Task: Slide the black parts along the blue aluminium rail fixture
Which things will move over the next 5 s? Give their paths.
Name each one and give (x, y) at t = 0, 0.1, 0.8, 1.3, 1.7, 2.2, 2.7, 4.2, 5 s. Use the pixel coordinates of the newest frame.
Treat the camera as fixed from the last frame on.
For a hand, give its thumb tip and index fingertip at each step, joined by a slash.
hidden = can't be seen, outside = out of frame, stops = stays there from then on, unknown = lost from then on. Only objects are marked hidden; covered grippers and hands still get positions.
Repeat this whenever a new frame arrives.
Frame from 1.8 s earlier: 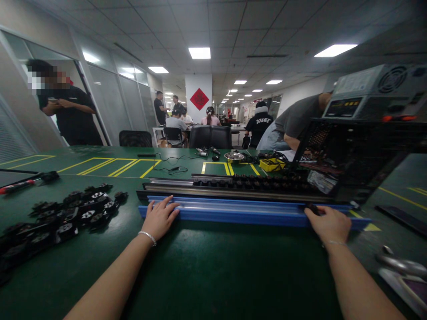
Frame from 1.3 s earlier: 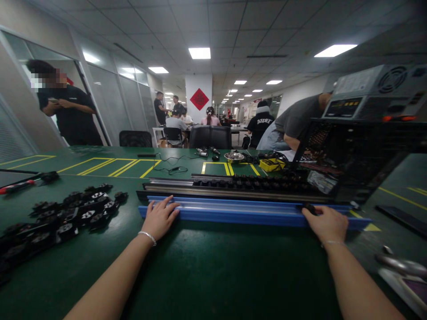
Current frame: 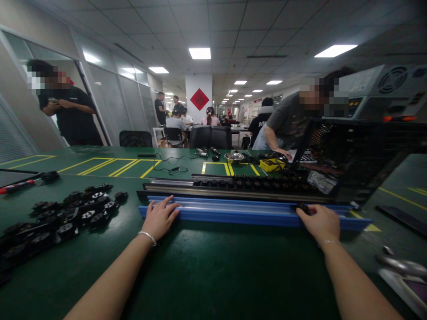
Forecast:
small black wheel part: (304, 209) (303, 209) (300, 208) (298, 208) (295, 208) (293, 207) (291, 207) (284, 207) (283, 206)
right hand: (298, 209)/(305, 212) (298, 209)/(305, 212) (295, 209)/(303, 212) (293, 209)/(301, 212) (291, 208)/(300, 212) (288, 208)/(298, 212) (286, 209)/(295, 212) (279, 208)/(289, 212) (278, 208)/(287, 211)

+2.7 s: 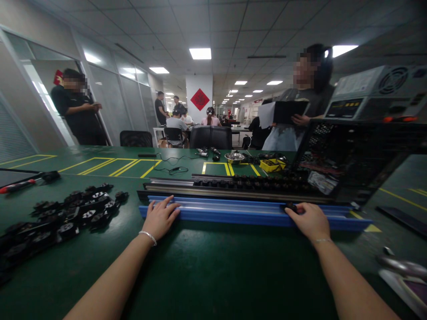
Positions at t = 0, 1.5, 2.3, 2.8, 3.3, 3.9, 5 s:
small black wheel part: (291, 207) (284, 207) (283, 207) (282, 207) (282, 206) (276, 206) (271, 206)
right hand: (286, 209)/(296, 212) (280, 208)/(289, 212) (278, 208)/(287, 211) (278, 208)/(287, 212) (278, 208)/(286, 212) (272, 208)/(281, 211) (268, 208)/(277, 211)

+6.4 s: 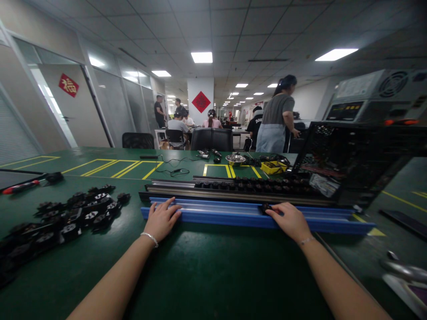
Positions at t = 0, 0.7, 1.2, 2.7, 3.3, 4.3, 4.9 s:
small black wheel part: (266, 208) (261, 208) (255, 208) (245, 208) (239, 208) (235, 207) (233, 207)
right hand: (267, 209)/(270, 212) (265, 209)/(266, 210) (263, 210)/(262, 213) (253, 213)/(249, 213) (250, 216)/(245, 211) (248, 222)/(241, 210) (246, 224)/(239, 209)

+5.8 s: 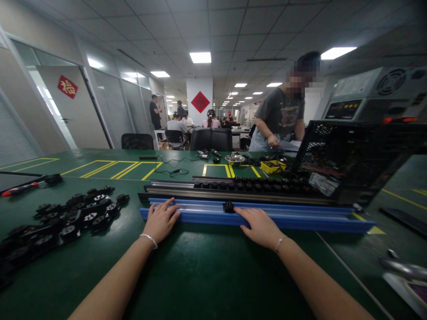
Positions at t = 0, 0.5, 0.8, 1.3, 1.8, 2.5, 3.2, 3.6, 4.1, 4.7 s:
small black wheel part: (229, 207) (227, 207) (226, 207) (225, 207) (223, 207) (221, 206) (216, 205) (215, 205) (211, 205) (208, 205)
left hand: (178, 213)/(181, 209) (179, 213)/(180, 208) (179, 212)/(180, 208) (179, 213)/(180, 208) (188, 218)/(188, 207) (211, 224)/(222, 209) (215, 222)/(223, 208) (216, 225)/(221, 208) (218, 225)/(219, 207) (217, 220)/(215, 207)

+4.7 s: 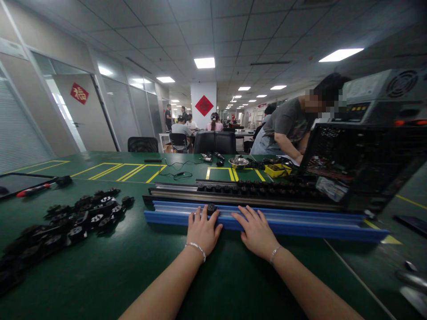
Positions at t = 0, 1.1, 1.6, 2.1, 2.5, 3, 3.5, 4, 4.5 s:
small black wheel part: (211, 209) (207, 208) (201, 208) (197, 207) (194, 207) (191, 207) (188, 207) (184, 207) (180, 207)
left hand: (221, 224)/(218, 211) (217, 222)/(214, 209) (212, 220)/(209, 209) (207, 220)/(204, 209) (205, 220)/(201, 208) (201, 221)/(198, 208) (198, 221)/(195, 208) unknown

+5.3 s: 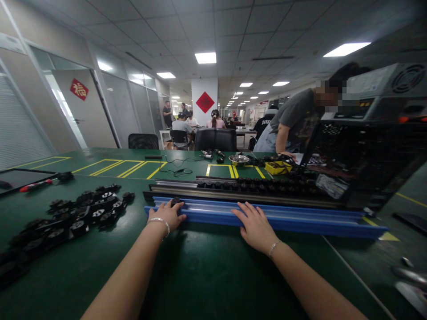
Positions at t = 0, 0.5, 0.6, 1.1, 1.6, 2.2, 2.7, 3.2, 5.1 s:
small black wheel part: (175, 203) (172, 203) (170, 202) (167, 202) (165, 202) (162, 201) hidden hidden (148, 199)
left hand: (185, 214)/(183, 202) (182, 213)/(179, 202) (180, 212)/(178, 202) (178, 212)/(174, 202) (176, 210)/(172, 202) (174, 209)/(169, 201) unknown

